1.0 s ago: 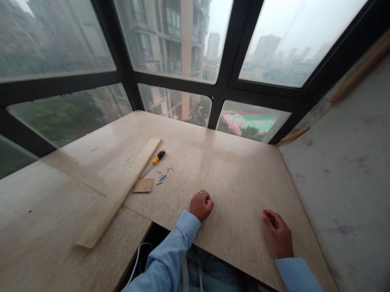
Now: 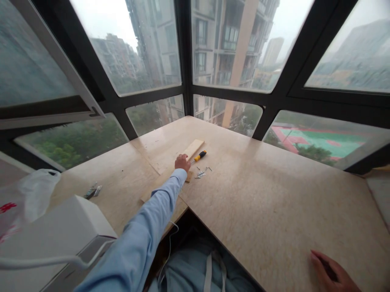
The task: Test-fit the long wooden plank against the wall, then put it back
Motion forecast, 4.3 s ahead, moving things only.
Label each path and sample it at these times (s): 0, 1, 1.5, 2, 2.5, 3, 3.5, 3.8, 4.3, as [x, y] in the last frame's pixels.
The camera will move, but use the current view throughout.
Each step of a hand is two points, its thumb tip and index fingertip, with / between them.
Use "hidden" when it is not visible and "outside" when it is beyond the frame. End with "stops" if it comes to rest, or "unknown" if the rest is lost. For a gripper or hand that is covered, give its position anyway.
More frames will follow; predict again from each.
long wooden plank: [178, 168] [178, 165] [179, 161] [179, 160] [180, 158] [200, 158] [264, 199] [322, 248] [368, 281]
left hand: [188, 162]/[187, 157] [187, 168]/[179, 160] [186, 164]/[178, 159] unknown
right hand: [313, 257]/[313, 254] [316, 254]/[316, 253] [317, 253]/[314, 250] [318, 252]/[313, 249] [317, 253]/[312, 249] [319, 254]/[313, 248] [324, 253]/[314, 244] [339, 250]/[319, 232] [382, 287]/[361, 265]

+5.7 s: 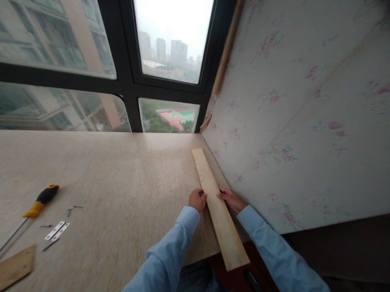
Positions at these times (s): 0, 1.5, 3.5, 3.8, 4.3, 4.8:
long wooden plank: [214, 200] [217, 198] [97, 234] [28, 253] outside outside
left hand: [205, 196]/[205, 193] [185, 220]/[186, 215] outside/[85, 261] outside outside outside
right hand: [217, 195]/[213, 192] [211, 203]/[218, 192] unknown

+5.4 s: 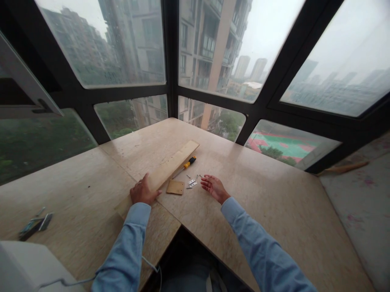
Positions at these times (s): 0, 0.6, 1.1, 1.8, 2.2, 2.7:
left hand: [159, 190]/[146, 174] [159, 191]/[146, 175] [159, 191]/[147, 178] [159, 190]/[147, 178] [180, 194]/[174, 183] [248, 244]/[237, 247]
right hand: [206, 178]/[205, 176] [219, 183]/[218, 181] [220, 184]/[219, 182] [222, 186]/[220, 184] [256, 209]/[252, 207] [296, 268]/[296, 245]

